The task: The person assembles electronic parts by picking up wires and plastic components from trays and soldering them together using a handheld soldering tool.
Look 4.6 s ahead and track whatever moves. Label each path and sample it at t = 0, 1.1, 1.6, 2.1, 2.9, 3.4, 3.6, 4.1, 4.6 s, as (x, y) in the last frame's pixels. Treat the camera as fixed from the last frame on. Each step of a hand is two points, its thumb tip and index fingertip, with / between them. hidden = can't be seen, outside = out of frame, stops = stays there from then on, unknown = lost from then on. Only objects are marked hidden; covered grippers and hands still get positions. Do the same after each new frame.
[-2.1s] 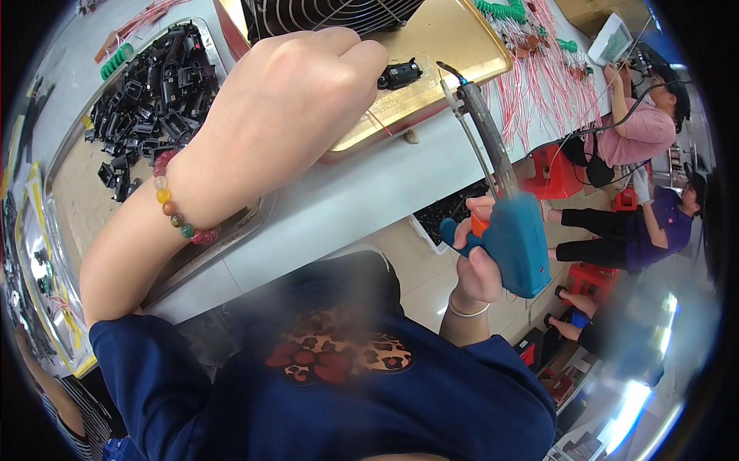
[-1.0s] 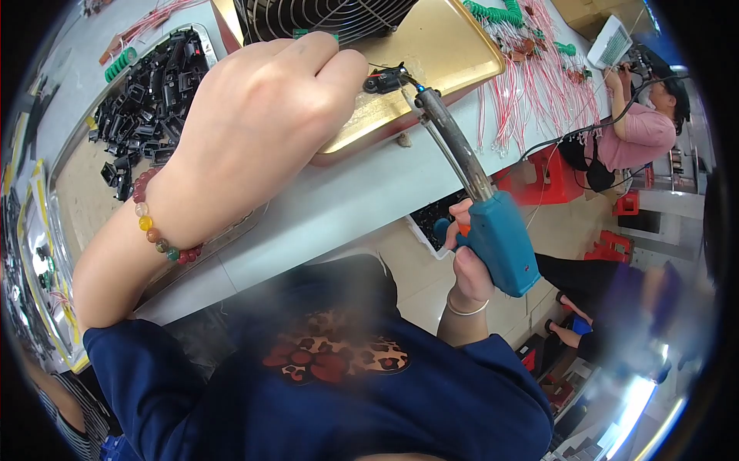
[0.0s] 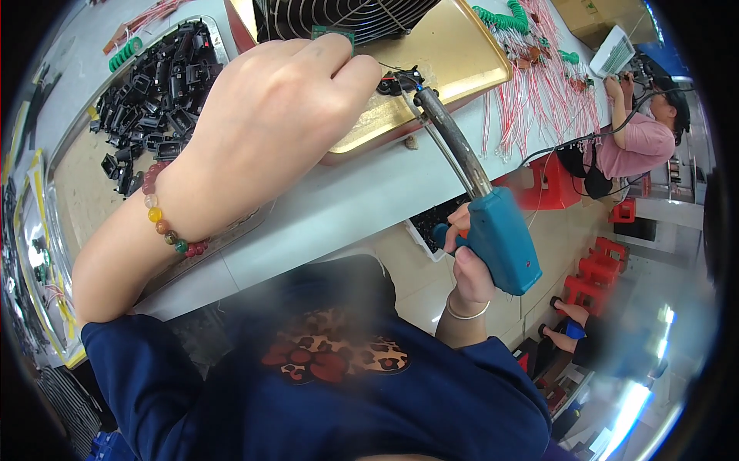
teal soldering gun: (492, 211) (509, 222) (513, 228) (532, 217) (514, 210) (513, 223) (518, 226) (523, 220) (532, 220)
black plastic battery holder: (397, 82) (397, 82) (381, 79) (22, 186) (34, 248) stops
green circuit boards with wires: (334, 38) (339, 47) (357, 40) (19, 258) (46, 285) stops
black plastic battery holder: hidden hidden hidden (146, 183) (146, 183) (146, 183) (122, 205) (374, 87) (349, 96)
left hand: (343, 88)/(344, 76) (322, 113)/(317, 77) (326, 62)/(314, 41) unknown
right hand: (454, 250)/(463, 211) (475, 259)/(480, 214) (480, 263)/(484, 218) (501, 244)/(507, 202) (484, 250)/(486, 196) (478, 260)/(484, 207) (481, 260)/(488, 206) (489, 252)/(494, 203) (496, 249)/(502, 201)

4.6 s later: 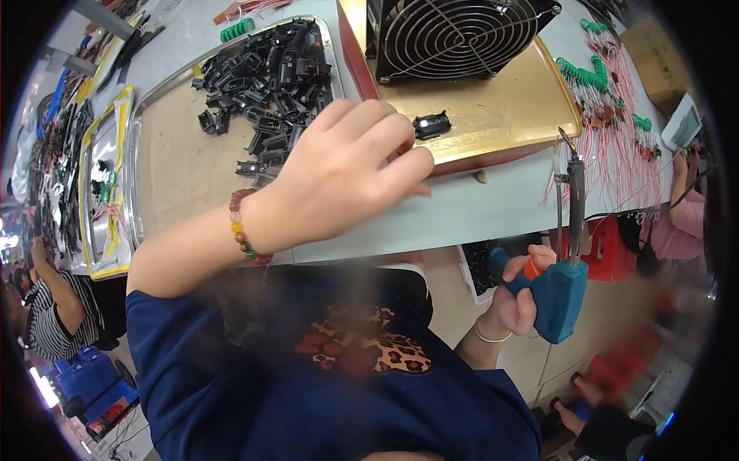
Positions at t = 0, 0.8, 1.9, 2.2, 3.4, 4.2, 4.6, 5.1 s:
teal soldering gun: (563, 277) (559, 277) (552, 272) (523, 239) (540, 246) (547, 246) (551, 244) (555, 245)
black plastic battery holder: (251, 168) (251, 168) (243, 189) (241, 194) (454, 122) (432, 121) stops
green circuit boards with wires: hidden hidden hidden hidden hidden hidden (243, 24) outside
left hand: (414, 179)/(410, 154) (238, 198)/(234, 179) (247, 202)/(240, 189) (233, 202)/(227, 190) (440, 131)/(449, 103) (385, 103)/(414, 85) (243, 32)/(240, 38) outside
right hand: (523, 297)/(540, 252) (519, 298)/(538, 256) (521, 288)/(532, 251) (495, 263)/(506, 244) (507, 267)/(519, 221) (513, 268)/(531, 226) (517, 268)/(533, 227) (520, 267)/(537, 227)

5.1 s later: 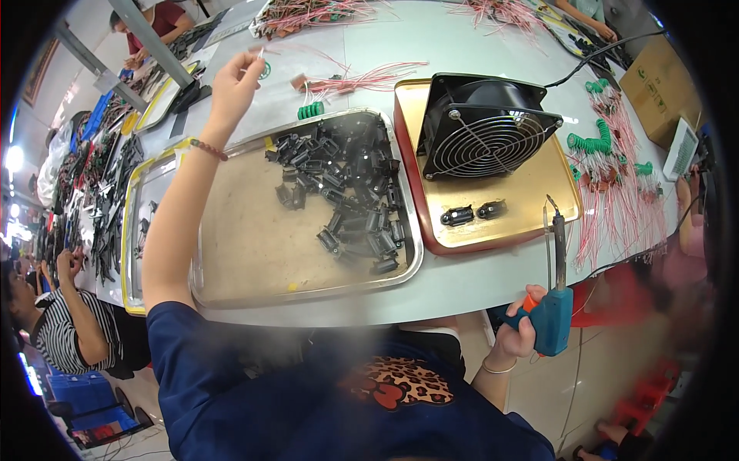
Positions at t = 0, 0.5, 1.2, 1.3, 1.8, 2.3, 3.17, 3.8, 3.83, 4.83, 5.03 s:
teal soldering gun: (554, 300) (556, 305) (550, 298) (552, 297) (545, 285) (539, 296) (541, 292) (541, 298) (543, 299) (550, 304) (551, 303)
green circuit boards with wires: (263, 65) (233, 230) (244, 224) (241, 230) (234, 210) (228, 223) (231, 227) (300, 240) (310, 238) (249, 230) (256, 223)
left hand: (261, 62)/(261, 66) (225, 238)/(222, 236) (234, 198)/(232, 206) (229, 200)/(228, 206) (235, 207)/(231, 198) (228, 203)/(229, 219) (227, 208)/(229, 225) (316, 240)/(305, 260) (332, 243)/(320, 261) (272, 233)/(265, 234) (275, 224)/(270, 225)
right hand: (524, 321)/(539, 287) (527, 324)/(539, 290) (522, 318)/(534, 283) (522, 316)/(534, 282) (514, 307)/(531, 276) (512, 318)/(522, 283) (510, 309)/(524, 278) (511, 317)/(526, 284) (512, 317)/(527, 284) (520, 319)/(536, 287) (519, 319)/(536, 286)

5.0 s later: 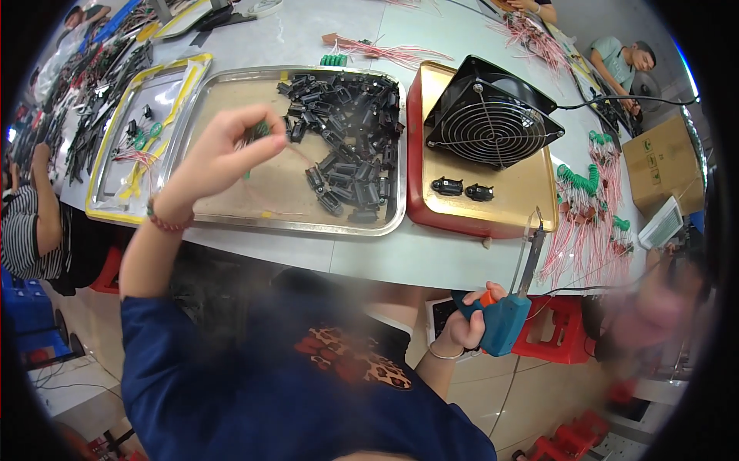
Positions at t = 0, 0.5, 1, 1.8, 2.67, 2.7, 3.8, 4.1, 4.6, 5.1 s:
teal soldering gun: (509, 307) (506, 306) (507, 306) (507, 308) (478, 300) (480, 301) (504, 306) (521, 303) (513, 291) (501, 295)
green circuit boards with wires: (259, 136) (433, 155) (294, 150) (330, 187) (296, 211) (295, 212) (313, 222) (318, 224) (311, 208) (311, 205)
left hand: (277, 142)/(271, 143) (447, 181)/(437, 172) (313, 155)/(309, 157) (347, 201)/(334, 200) (302, 208)/(306, 205) (300, 209)/(305, 205) (335, 255)/(341, 252) (374, 280)/(362, 274) (373, 261)/(357, 252) (380, 273)/(384, 264)
right hand: (475, 314)/(497, 288) (474, 312)/(496, 287) (473, 314)/(493, 286) (472, 319)/(493, 288) (446, 310)/(465, 289) (446, 312)/(464, 289) (472, 317)/(489, 292) (494, 311)/(511, 282) (485, 303)/(494, 271) (471, 308)/(486, 274)

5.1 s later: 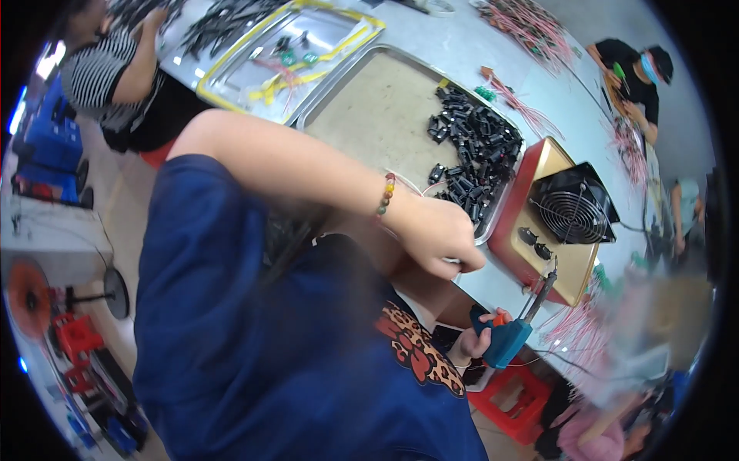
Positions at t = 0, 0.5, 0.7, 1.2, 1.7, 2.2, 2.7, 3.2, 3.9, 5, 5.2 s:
teal soldering gun: (512, 333) (501, 327) (490, 324) (497, 323) (504, 330) (509, 330) (510, 331) (511, 331) stops
green circuit boards with wires: (425, 196) (475, 229) (458, 229) (459, 223) (457, 216) (435, 245) (432, 257) (433, 258) (435, 259) (399, 203) (398, 201)
left hand: (452, 271)/(455, 266) (475, 243)/(474, 243) (463, 244)/(460, 244) (467, 244)/(463, 240) (472, 231)/(468, 230) (446, 258)/(446, 255) (442, 264)/(442, 264) (445, 265)/(442, 262) (446, 263)/(443, 261) (422, 285)/(420, 271) (416, 282)/(412, 267)
right hand: (486, 332)/(508, 312) (474, 327)/(491, 309) (469, 318)/(481, 308) (474, 321)/(485, 309) (478, 327)/(499, 310) (485, 331)/(504, 314) (486, 328)/(504, 312) (485, 330)/(504, 313) (485, 330)/(506, 314) (491, 332)/(513, 314) (491, 332)/(513, 315)

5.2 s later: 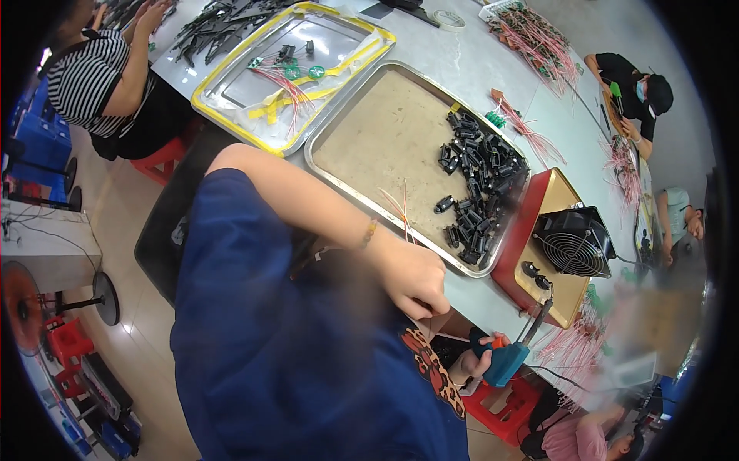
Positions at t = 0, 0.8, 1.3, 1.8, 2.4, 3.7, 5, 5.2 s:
teal soldering gun: (510, 350) (512, 353) (504, 353) (502, 346) (488, 348) (489, 345) stops
green circuit boards with wires: (409, 236) (414, 229) (452, 267) (453, 287) (455, 281) (442, 291) (461, 287) (491, 239)
left hand: (424, 316)/(420, 301) (428, 311)/(426, 299) (455, 284)/(451, 281) (468, 296)/(460, 298) (467, 295)/(456, 297) (456, 301)/(453, 299) (474, 292)/(466, 292) (505, 255)/(493, 255)
right hand: (487, 354)/(508, 337) (488, 353)/(506, 336) (480, 352)/(498, 337) (477, 346)/(494, 329) (469, 340)/(484, 330) (470, 336)/(491, 331) (471, 342)/(483, 332) (472, 343)/(481, 333)

